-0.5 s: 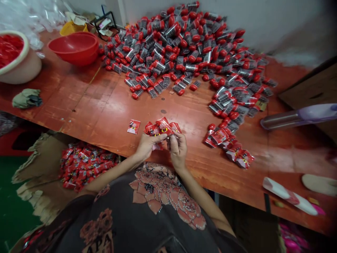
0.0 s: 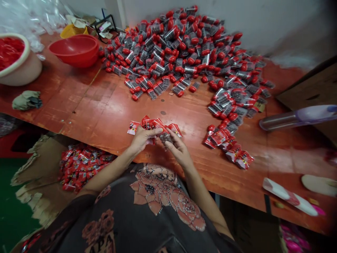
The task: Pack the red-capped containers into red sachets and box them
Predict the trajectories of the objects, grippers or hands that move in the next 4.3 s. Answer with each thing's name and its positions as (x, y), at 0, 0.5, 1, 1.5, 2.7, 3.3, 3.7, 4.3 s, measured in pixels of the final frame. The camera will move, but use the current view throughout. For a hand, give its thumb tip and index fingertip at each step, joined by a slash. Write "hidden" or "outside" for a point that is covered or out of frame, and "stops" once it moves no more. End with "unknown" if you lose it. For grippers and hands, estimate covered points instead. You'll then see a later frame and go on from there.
bunch of red sachets: (150, 126) (153, 125) (154, 128) (155, 132) (142, 124) (152, 130) stops
red-capped container with red sachet: (165, 134) (167, 134) (165, 131) (177, 129) (168, 130) hidden hidden hidden
red-capped clear container: (178, 91) (178, 91) (178, 91) (178, 91) (176, 105) (174, 132) (176, 134) (171, 135)
left hand: (163, 131)/(159, 129) (165, 131)/(161, 129) (167, 135)/(164, 131) (160, 127)/(160, 126) (151, 117)/(148, 117) (159, 122)/(158, 122) stops
right hand: (166, 141)/(166, 128) (166, 142)/(169, 127) (166, 140)/(167, 130) (183, 132)/(184, 131) (180, 108)/(178, 105) (168, 137)/(170, 124) (171, 136)/(174, 123) (170, 138)/(173, 125)

